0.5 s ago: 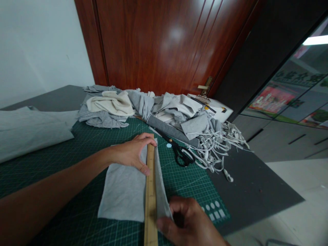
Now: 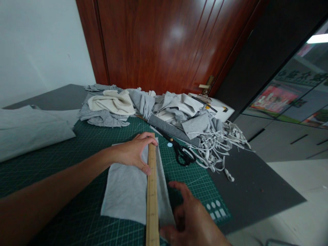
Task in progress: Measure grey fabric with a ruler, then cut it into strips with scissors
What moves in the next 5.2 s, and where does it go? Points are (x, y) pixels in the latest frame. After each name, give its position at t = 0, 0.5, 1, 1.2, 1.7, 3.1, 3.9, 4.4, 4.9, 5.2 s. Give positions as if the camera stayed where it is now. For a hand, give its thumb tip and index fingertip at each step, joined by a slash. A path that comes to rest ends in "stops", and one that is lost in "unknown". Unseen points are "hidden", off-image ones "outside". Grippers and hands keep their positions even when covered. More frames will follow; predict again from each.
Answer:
right hand: (164, 239)/(166, 188) (179, 233)/(163, 193) (173, 245)/(162, 197) (165, 228)/(164, 201) (176, 237)/(154, 162) (175, 241)/(158, 156) outside/(153, 161) outside/(157, 158) stops

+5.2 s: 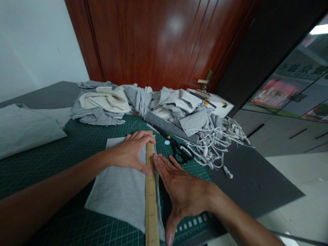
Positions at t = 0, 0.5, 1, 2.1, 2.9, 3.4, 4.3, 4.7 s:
wooden ruler: (151, 190) (152, 188) (151, 188) (150, 183) (151, 185) (152, 186) stops
right hand: outside/(151, 156) (155, 224)/(149, 160) (158, 194)/(161, 198) (160, 196)/(161, 199) (155, 153)/(163, 159) (156, 157)/(158, 159) (161, 186)/(166, 191) (163, 183)/(166, 189)

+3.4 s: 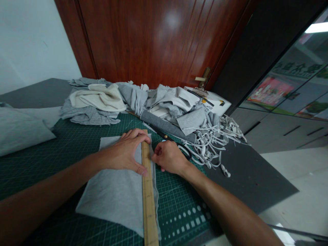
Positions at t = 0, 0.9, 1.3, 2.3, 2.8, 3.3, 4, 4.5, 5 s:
light blue tailor's chalk: (164, 142) (164, 142) (164, 142) (157, 142) (153, 141) (153, 144) (152, 147) (150, 132) (149, 132)
right hand: (153, 158)/(155, 160) (158, 188)/(162, 193) (160, 185)/(163, 191) (162, 141)/(160, 141) (155, 142)/(153, 141) (155, 151)/(151, 147) (154, 148)/(152, 146) (152, 131)/(147, 131) (151, 132)/(148, 133)

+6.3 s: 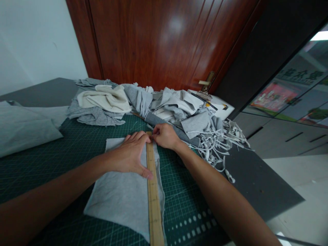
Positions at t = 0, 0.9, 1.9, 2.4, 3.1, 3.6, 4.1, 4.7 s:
light blue tailor's chalk: hidden hidden (156, 142) hidden hidden (153, 148) (158, 160) (156, 147)
right hand: (154, 137)/(153, 138) (157, 149)/(155, 150) (158, 144)/(155, 145) (155, 144)/(153, 144) (153, 138)/(152, 137) (150, 149)/(153, 149) (156, 161)/(159, 160) (156, 149)/(155, 147)

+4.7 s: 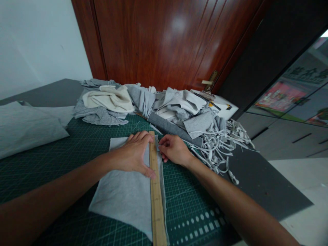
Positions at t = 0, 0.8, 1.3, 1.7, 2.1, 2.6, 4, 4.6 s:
light blue tailor's chalk: (159, 147) hidden hidden hidden hidden (155, 206) (166, 196) (163, 183)
right hand: (159, 149)/(158, 147) (160, 158)/(158, 157) (164, 188)/(164, 189) (171, 231)/(170, 231) (176, 241)/(170, 237) (157, 201)/(161, 204) (164, 200)/(165, 199) (172, 232)/(168, 229)

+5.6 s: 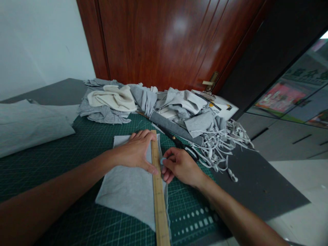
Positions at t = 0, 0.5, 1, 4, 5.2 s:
grey fabric piece: (132, 184) (132, 184) (132, 184) (134, 155) (141, 153)
wooden ruler: (158, 189) (159, 189) (158, 189) (80, 132) (80, 132)
light blue tailor's chalk: (163, 161) (162, 153) hidden (158, 135) (158, 135)
black scissors: (180, 144) (180, 144) (180, 144) (187, 136) (156, 128)
left hand: (157, 176)/(157, 144) (157, 177)/(157, 144) (155, 176)/(156, 143) (126, 133)/(126, 131) (123, 126)/(123, 122)
right hand: (162, 161)/(163, 160) (162, 154)/(162, 151) (164, 170)/(163, 168) (181, 150)/(184, 144) (147, 163)/(155, 146)

